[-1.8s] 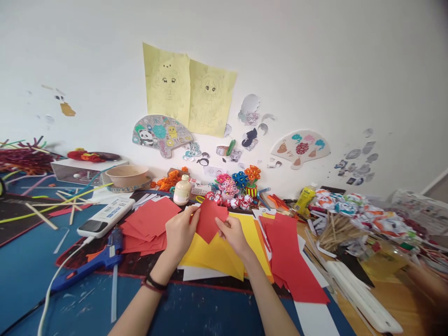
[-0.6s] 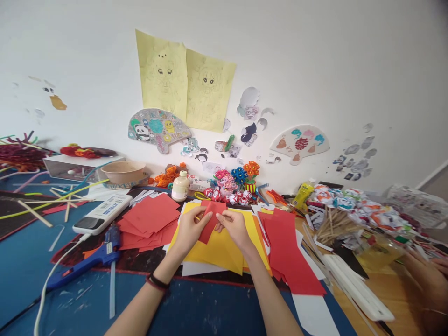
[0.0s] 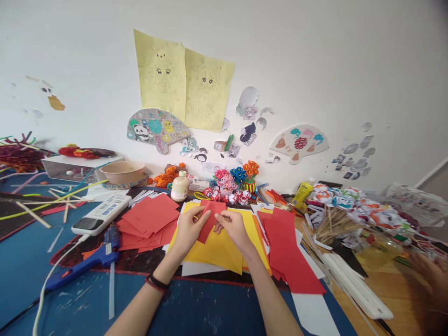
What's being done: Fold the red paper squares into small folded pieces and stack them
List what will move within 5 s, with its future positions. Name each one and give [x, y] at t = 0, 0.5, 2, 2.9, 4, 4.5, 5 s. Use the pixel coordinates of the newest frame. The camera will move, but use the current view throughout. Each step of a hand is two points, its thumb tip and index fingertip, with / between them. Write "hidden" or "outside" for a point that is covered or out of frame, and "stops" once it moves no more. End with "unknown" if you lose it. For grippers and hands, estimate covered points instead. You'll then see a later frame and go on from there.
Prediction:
red paper square: [208, 223] [208, 223] [205, 235] [207, 233] [218, 215] [215, 216] [213, 239]
left hand: [210, 212]/[210, 212] [210, 212]/[211, 211] [206, 211]/[204, 220] [208, 213]/[199, 224] [210, 214]/[207, 226] [207, 213]/[206, 221] [213, 221]/[211, 231]
right hand: [217, 214]/[218, 225] [216, 214]/[217, 226] [214, 222]/[217, 235] [214, 220]/[219, 231] [229, 208]/[228, 220] [225, 212]/[224, 221] [216, 219]/[227, 228]

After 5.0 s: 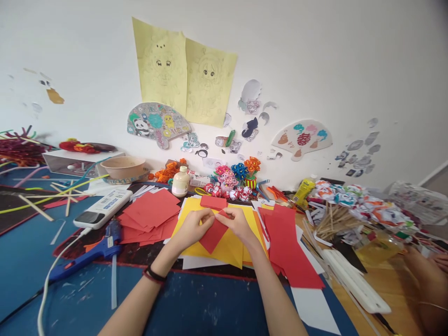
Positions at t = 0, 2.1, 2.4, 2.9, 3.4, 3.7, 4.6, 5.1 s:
red paper square: [214, 233] [189, 210] [206, 217] [208, 209] [211, 209] [222, 221] [217, 220] [216, 227]
left hand: [214, 216]/[212, 225] [183, 196]/[182, 206] [199, 201]/[199, 212] [208, 206]/[210, 202] [201, 203]/[200, 198] [211, 219]/[224, 204] [218, 219]/[217, 211] [215, 213]/[214, 222]
right hand: [217, 214]/[228, 223] [218, 216]/[215, 218] [203, 226]/[205, 205] [211, 217]/[208, 202] [220, 209]/[216, 208] [222, 212]/[218, 211] [221, 211]/[224, 211] [220, 209]/[219, 213]

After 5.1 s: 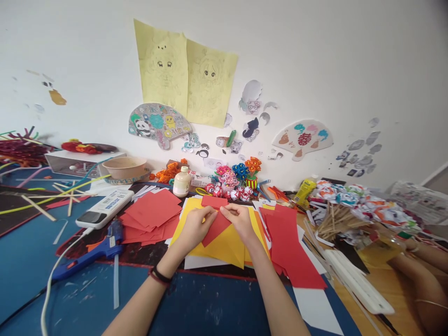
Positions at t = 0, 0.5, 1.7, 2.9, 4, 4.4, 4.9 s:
red paper square: [217, 227] [227, 219] [204, 217] [224, 220] [216, 228] [211, 239] [212, 237]
left hand: [217, 213]/[215, 222] [213, 216]/[213, 224] [195, 200]/[196, 204] [216, 214]/[214, 222] [214, 210]/[212, 212] stops
right hand: [222, 209]/[220, 213] [236, 202]/[235, 205] [219, 211]/[215, 215] [232, 204]/[228, 203] [221, 213]/[218, 211] [219, 216]/[215, 221] [219, 213]/[214, 219]

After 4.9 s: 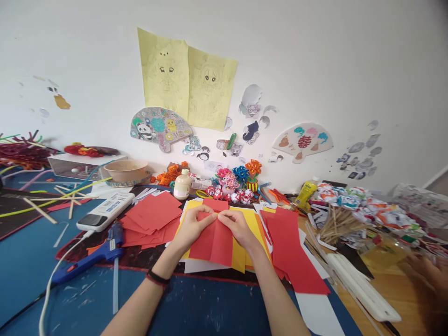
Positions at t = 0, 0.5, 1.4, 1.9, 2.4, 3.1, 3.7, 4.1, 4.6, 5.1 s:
red paper square: [213, 240] [214, 239] [212, 234] [215, 223] [215, 221] [215, 221] [216, 219] [226, 218] [214, 218] [217, 218]
left hand: [216, 214]/[216, 217] [214, 219]/[211, 222] [207, 214]/[206, 216] [210, 216]/[202, 224] [211, 215]/[203, 225] [209, 215]/[198, 226] [210, 216]/[199, 226] [205, 210]/[200, 220] [211, 212]/[210, 216] [214, 217]/[208, 225]
right hand: [220, 216]/[215, 222] [219, 218]/[218, 224] [224, 215]/[220, 218] [222, 219]/[219, 215] [220, 223]/[217, 220] [220, 222]/[218, 218] [220, 221]/[219, 219] [226, 216]/[226, 218] [219, 218]/[222, 229] [218, 222]/[221, 230]

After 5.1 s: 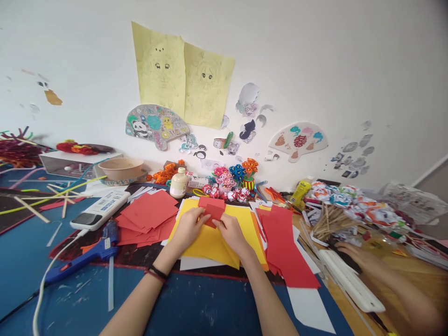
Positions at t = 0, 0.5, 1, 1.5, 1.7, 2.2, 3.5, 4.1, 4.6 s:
red paper square: [213, 216] [208, 203] stops
red paper square: [152, 210] [152, 210] [152, 210] [152, 210] [149, 207] [209, 216] [208, 218] stops
left hand: [209, 215]/[204, 223] [207, 208]/[207, 215] [172, 210]/[175, 207] [169, 211]/[168, 213] [166, 207]/[168, 212] [202, 205]/[204, 206] [212, 212]/[211, 214] [214, 212]/[207, 220] [215, 213]/[213, 217]
right hand: [214, 220]/[216, 228] [215, 212]/[216, 218] [217, 203]/[223, 205] [226, 210]/[222, 208] [221, 217]/[216, 215] [214, 212]/[219, 224] [221, 211]/[219, 213] [221, 211]/[218, 219] [221, 212]/[218, 222]

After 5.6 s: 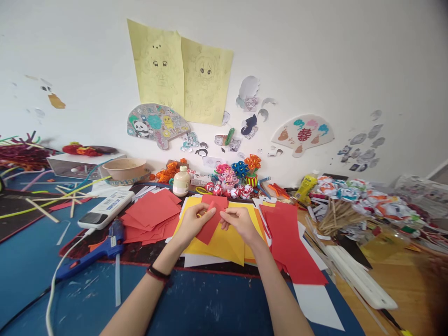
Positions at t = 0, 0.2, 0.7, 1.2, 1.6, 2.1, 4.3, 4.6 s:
red paper square: [210, 224] [210, 229] [213, 233] [216, 229] [216, 226] [219, 218] hidden [220, 208]
left hand: [216, 210]/[214, 213] [214, 208]/[211, 215] [210, 208]/[207, 218] [214, 210]/[208, 221] stops
right hand: [223, 212]/[221, 222] [221, 215]/[222, 225] [220, 218]/[224, 227] [224, 215]/[227, 224] [225, 213]/[227, 221] [231, 208]/[231, 216] [227, 214]/[226, 220] [222, 212]/[219, 205]

